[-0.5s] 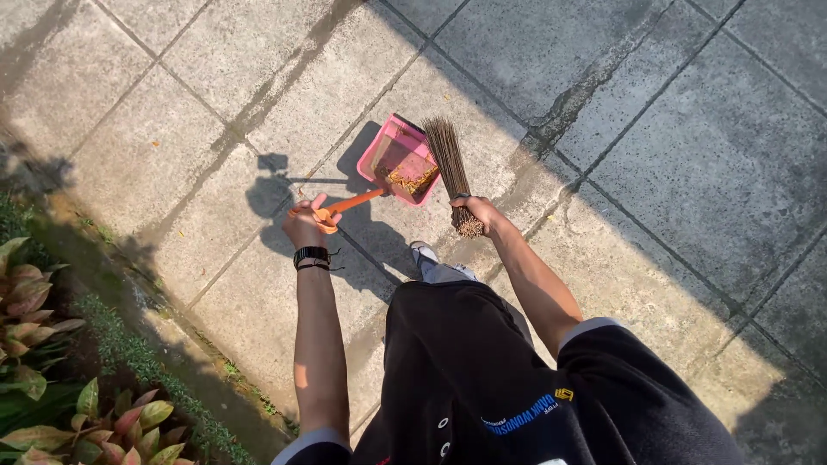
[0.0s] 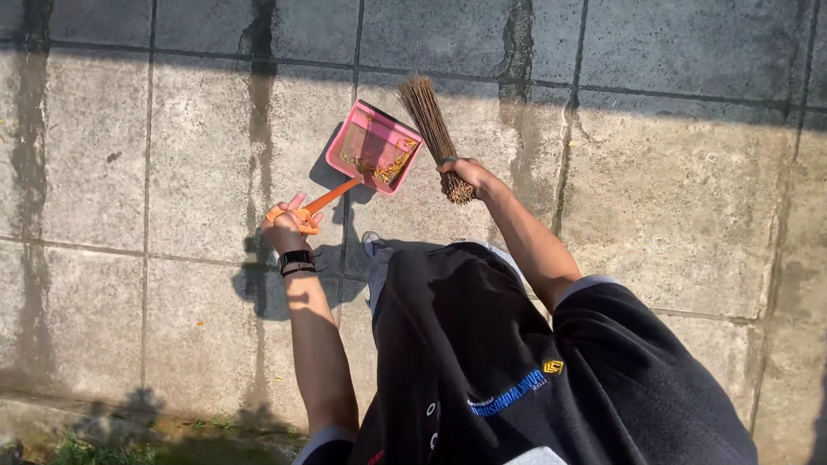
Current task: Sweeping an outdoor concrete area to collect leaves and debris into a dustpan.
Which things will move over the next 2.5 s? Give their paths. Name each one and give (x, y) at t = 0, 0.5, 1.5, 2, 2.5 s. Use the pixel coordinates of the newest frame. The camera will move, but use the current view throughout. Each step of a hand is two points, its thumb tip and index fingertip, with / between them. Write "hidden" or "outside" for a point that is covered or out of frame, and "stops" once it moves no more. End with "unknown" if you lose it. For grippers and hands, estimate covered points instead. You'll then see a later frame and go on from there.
pink dustpan with orange handle: (372, 150) (288, 46) outside outside outside
brown stick broom: (435, 136) (388, 85) outside outside outside
left hand: (285, 210)/(286, 203) (182, 63)/(180, 51) outside outside outside
right hand: (441, 169)/(441, 173) (382, 116)/(380, 120) outside outside outside

